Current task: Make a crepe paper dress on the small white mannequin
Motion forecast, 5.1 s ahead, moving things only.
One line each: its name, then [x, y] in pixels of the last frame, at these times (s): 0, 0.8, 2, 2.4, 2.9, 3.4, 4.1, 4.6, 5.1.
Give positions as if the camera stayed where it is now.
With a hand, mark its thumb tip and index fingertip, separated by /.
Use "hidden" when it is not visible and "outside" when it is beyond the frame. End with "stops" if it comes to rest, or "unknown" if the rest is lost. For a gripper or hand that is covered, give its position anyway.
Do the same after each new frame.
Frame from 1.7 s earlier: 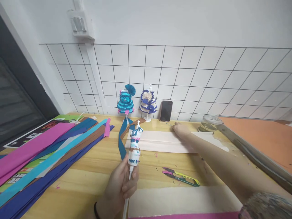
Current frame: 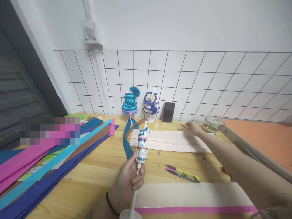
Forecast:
small white mannequin on a stand: [141, 155] [140, 151] [142, 148] [148, 152] [145, 151] [147, 151] [150, 154] [151, 157] [147, 154]
yellow and black thread snips: [182, 174] [177, 168] [161, 173] [166, 184] [166, 186] [167, 186] [167, 190] [164, 191] [162, 196]
left hand: [139, 152]/[143, 161] [135, 149]/[142, 156] [145, 157]/[140, 142] [155, 168]/[146, 144] [151, 162]/[142, 143] [150, 161]/[143, 143] [150, 163]/[143, 146] [153, 166]/[144, 149] [150, 164]/[141, 147]
right hand: [183, 124]/[184, 123] [183, 173]/[177, 173] [154, 175]/[155, 175] [158, 169]/[157, 179] [158, 166]/[156, 178] [158, 166]/[154, 178] [160, 163]/[154, 185] [160, 167]/[154, 183] [158, 169]/[149, 191]

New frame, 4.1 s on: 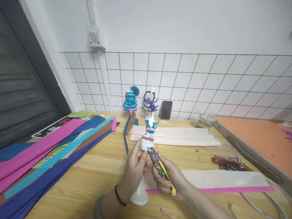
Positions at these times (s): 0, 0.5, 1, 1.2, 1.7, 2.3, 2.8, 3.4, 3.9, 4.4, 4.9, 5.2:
small white mannequin on a stand: [147, 144] [148, 146] [145, 145] [142, 142] [146, 144] [153, 149] [155, 150] [154, 150] [153, 149] [152, 148] [151, 147] [150, 146]
yellow and black thread snips: [161, 170] [158, 170] [157, 173] [155, 155] [162, 154] hidden hidden hidden hidden hidden hidden hidden
left hand: [148, 150]/[142, 138] [150, 153]/[142, 141] [148, 151]/[140, 139] [145, 148]/[136, 138] [147, 151]/[142, 138] [150, 158]/[150, 141] [154, 159]/[151, 143] [152, 159]/[151, 144] [154, 156]/[149, 142] [153, 157]/[148, 141] [153, 154]/[152, 145] [152, 153]/[149, 142]
right hand: [156, 151]/[150, 168] [156, 153]/[150, 167] [154, 154]/[146, 172] [154, 154]/[151, 157] [161, 153]/[158, 153] [159, 156]/[156, 159] [161, 157]/[159, 162] [159, 157]/[157, 161] [161, 156]/[159, 162] [158, 154]/[156, 160] [161, 150]/[162, 160] [161, 149]/[162, 159]

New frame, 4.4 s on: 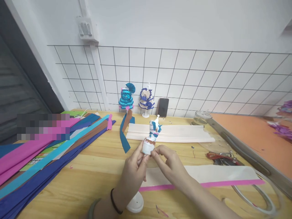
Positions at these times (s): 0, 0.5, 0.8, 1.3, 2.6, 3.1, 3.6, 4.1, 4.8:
small white mannequin on a stand: [148, 147] [147, 145] [146, 144] [146, 144] [161, 132] [161, 132] [156, 128] [157, 131] [161, 136]
left hand: [148, 155]/[144, 140] [148, 152]/[148, 143] [148, 152]/[145, 140] [147, 150]/[146, 143] [165, 139]/[157, 126] [161, 141]/[161, 147] [152, 136]/[153, 145] [157, 137]/[158, 143] [165, 147]/[164, 151]
right hand: [154, 153]/[152, 159] [157, 149]/[158, 158] [157, 148]/[158, 157] [155, 148]/[157, 156] [168, 138]/[165, 143] [169, 141]/[168, 146] [172, 140]/[176, 148] [168, 140]/[163, 138] [169, 141]/[167, 140]

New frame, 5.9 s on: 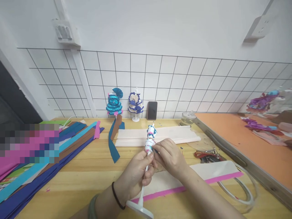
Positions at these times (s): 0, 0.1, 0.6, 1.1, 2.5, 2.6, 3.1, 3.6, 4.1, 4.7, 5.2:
small white mannequin on a stand: [150, 145] [150, 145] [148, 145] [149, 147] [148, 146] [145, 144] [142, 137] [143, 138] [141, 138] [142, 139] [144, 139]
left hand: [155, 152]/[154, 158] [156, 153]/[154, 158] [155, 152]/[152, 159] [156, 155]/[153, 160] [152, 159]/[153, 148] [150, 156]/[151, 148] [150, 150]/[147, 138] [150, 152]/[144, 135] [148, 150]/[141, 134] [150, 149]/[142, 136] [151, 151]/[141, 134]
right hand: [154, 152]/[152, 149] [154, 152]/[152, 148] [158, 148]/[151, 143] [157, 152]/[151, 151] [153, 158]/[148, 158] [154, 156]/[149, 157] [152, 149]/[150, 151] [149, 155]/[148, 152] [149, 154]/[147, 150] [148, 152]/[146, 152] [150, 150]/[146, 148]

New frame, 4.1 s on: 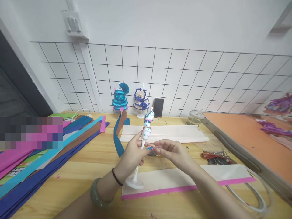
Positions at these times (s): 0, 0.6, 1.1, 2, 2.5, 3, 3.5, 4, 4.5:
small white mannequin on a stand: [146, 134] [147, 135] [150, 136] [149, 136] [148, 136] [147, 134] [140, 129] [137, 127] [139, 127]
small blue and pink paper scrap: [151, 148] [153, 152] [155, 153] [156, 152] [156, 151] hidden hidden hidden hidden
left hand: [154, 147]/[146, 130] [156, 146]/[147, 132] [157, 147]/[146, 130] [156, 144]/[153, 137] [157, 148]/[152, 137] [154, 146]/[149, 133] [148, 138]/[145, 131] [143, 134]/[142, 129] [145, 136]/[143, 130]
right hand: [155, 151]/[152, 146] [153, 149]/[151, 149] [156, 146]/[151, 145] [154, 152]/[154, 142] [155, 150]/[153, 142] [159, 148]/[157, 151] [162, 154]/[161, 158] [149, 147]/[148, 149] [154, 155]/[150, 155]

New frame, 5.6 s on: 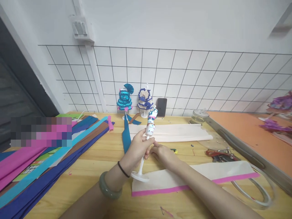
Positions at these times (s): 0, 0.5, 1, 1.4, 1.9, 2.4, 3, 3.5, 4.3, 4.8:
small white mannequin on a stand: [150, 130] [149, 129] [146, 127] [144, 127] [145, 127] [146, 128] [150, 129] [157, 133] [151, 124] [142, 126]
yellow and black thread snips: [171, 150] [170, 143] [170, 136] [170, 136] [170, 136] [170, 137] [175, 152] stops
left hand: [157, 138]/[154, 131] [155, 137]/[153, 131] [151, 134]/[149, 128] [149, 133]/[147, 128] [150, 134]/[147, 128] [151, 135]/[150, 129] [154, 136]/[154, 131] [160, 141]/[147, 127] [152, 132]/[152, 140] [143, 129]/[146, 135]
right hand: [154, 153]/[150, 155] [158, 139]/[158, 142] [178, 117]/[178, 116] [172, 118]/[173, 117] [172, 118]/[172, 117] [168, 134]/[170, 127] [172, 147]/[170, 137] [167, 138]/[162, 131] [169, 171]/[165, 169] [165, 168]/[162, 170]

